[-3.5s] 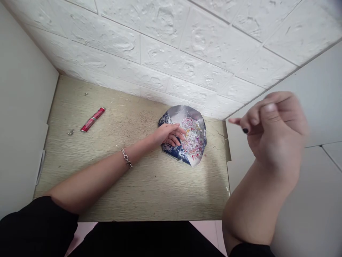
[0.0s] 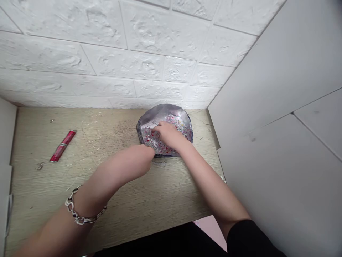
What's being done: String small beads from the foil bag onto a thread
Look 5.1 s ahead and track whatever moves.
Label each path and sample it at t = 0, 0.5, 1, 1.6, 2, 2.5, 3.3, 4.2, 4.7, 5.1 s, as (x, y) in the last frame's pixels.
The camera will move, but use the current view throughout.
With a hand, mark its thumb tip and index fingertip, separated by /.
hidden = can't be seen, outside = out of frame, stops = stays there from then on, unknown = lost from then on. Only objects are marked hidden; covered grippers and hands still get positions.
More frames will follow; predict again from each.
thin beading thread: (159, 162) (159, 163) (159, 162) (158, 162) (158, 162) (158, 162) (158, 163) (162, 136) (171, 139) (170, 138)
left hand: (142, 160)/(147, 165) (138, 163)/(146, 162) (135, 164)/(146, 160) (136, 163)/(146, 162) (138, 162)/(146, 163) (139, 163)/(146, 163) (141, 157)/(146, 164) (154, 151)/(164, 143) (168, 137)/(169, 140) (171, 137)/(171, 141)
right hand: (163, 132)/(152, 133) (149, 131)/(144, 133) (146, 131)/(145, 132) (145, 132)/(142, 134) (145, 132)/(143, 135) (147, 130)/(144, 132) (146, 134)/(145, 137) (163, 128)/(163, 130) (179, 139)/(178, 140) (178, 140)/(177, 140)

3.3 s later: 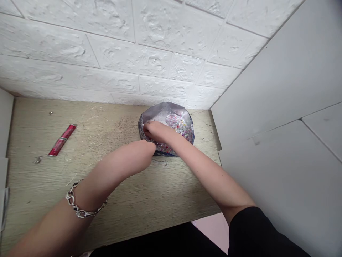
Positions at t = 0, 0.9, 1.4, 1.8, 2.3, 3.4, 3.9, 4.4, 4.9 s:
thin beading thread: (160, 161) (166, 135) (175, 138) (175, 137) (176, 140) stops
left hand: (144, 155)/(148, 162) (158, 149)/(167, 141) (173, 135)/(173, 139) (175, 136)/(175, 140) (175, 139)/(174, 144) (174, 143)/(174, 146) (175, 144)/(175, 145) (171, 143)/(174, 143) (176, 143)/(176, 141)
right hand: (149, 131)/(147, 135) (168, 127)/(167, 129) (183, 138)/(182, 139) (182, 140)/(181, 140) (181, 140)/(179, 141) (176, 142)/(175, 144) stops

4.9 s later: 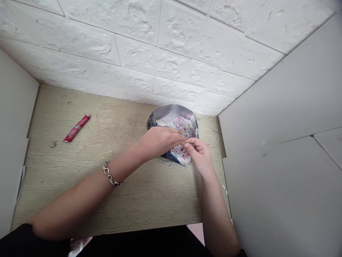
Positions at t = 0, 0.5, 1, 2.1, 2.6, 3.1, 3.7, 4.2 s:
left hand: (184, 144)/(183, 142) (183, 143)/(184, 144) (185, 144)/(184, 144) (182, 140)/(177, 148) (181, 142)/(175, 147) (181, 141)/(175, 145) (184, 138)/(178, 144) (188, 141)/(187, 144)
right hand: (185, 144)/(184, 145) (185, 145)/(184, 145) (185, 143)/(185, 144) (181, 145)/(179, 141) (182, 145)/(180, 141) (181, 146)/(180, 142) (185, 143)/(185, 141) (193, 141)/(193, 140)

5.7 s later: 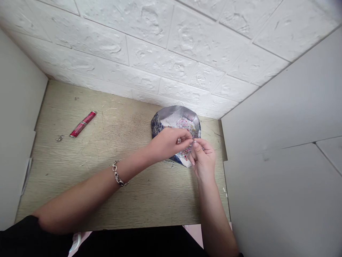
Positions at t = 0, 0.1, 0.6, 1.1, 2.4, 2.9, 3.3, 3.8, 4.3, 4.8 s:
thin beading thread: (193, 141) (193, 141) (191, 141) (187, 146) (178, 125) (178, 128) (179, 134) (180, 137) (180, 138) (176, 155)
right hand: (195, 143)/(195, 142) (195, 143)/(194, 142) (192, 143)/(191, 141) (186, 148)/(185, 149) unknown

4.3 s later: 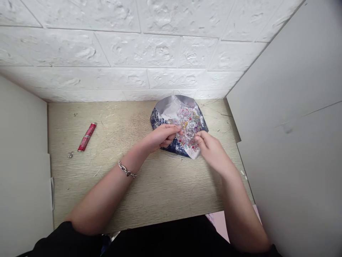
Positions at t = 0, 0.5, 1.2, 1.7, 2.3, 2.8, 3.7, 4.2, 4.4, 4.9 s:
thin beading thread: (181, 129) (181, 148) hidden hidden hidden hidden hidden hidden hidden hidden
left hand: (181, 128)/(181, 135) (179, 148)/(172, 153) (165, 161)/(167, 171) (172, 178)/(177, 180) (170, 180)/(175, 181) (169, 183)/(175, 181) (172, 179)/(175, 183) (173, 180)/(177, 182) (172, 181)/(176, 183) (177, 183)/(175, 184)
right hand: (196, 138)/(195, 142) (195, 141)/(196, 143) (186, 132)/(184, 135) (174, 147)/(173, 150) (173, 144)/(175, 146) (171, 148)/(169, 150) (174, 149)/(170, 152) (171, 149)/(171, 155) (171, 150)/(170, 153) (183, 135)/(183, 136)

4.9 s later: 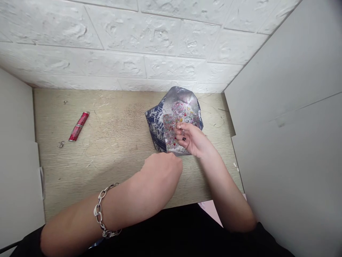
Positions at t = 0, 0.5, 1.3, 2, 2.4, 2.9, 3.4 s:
left hand: (172, 173)/(170, 174) (170, 173)/(171, 173) (166, 163)/(167, 168) (167, 161)/(167, 166) (166, 160)/(169, 165) (169, 160)/(169, 165) (171, 146)/(165, 152)
right hand: (179, 127)/(179, 128) (171, 144)/(168, 147) (175, 132)/(176, 134) (171, 127)/(168, 127) (164, 128)/(164, 132) (167, 116)/(168, 122) (185, 107)/(187, 119)

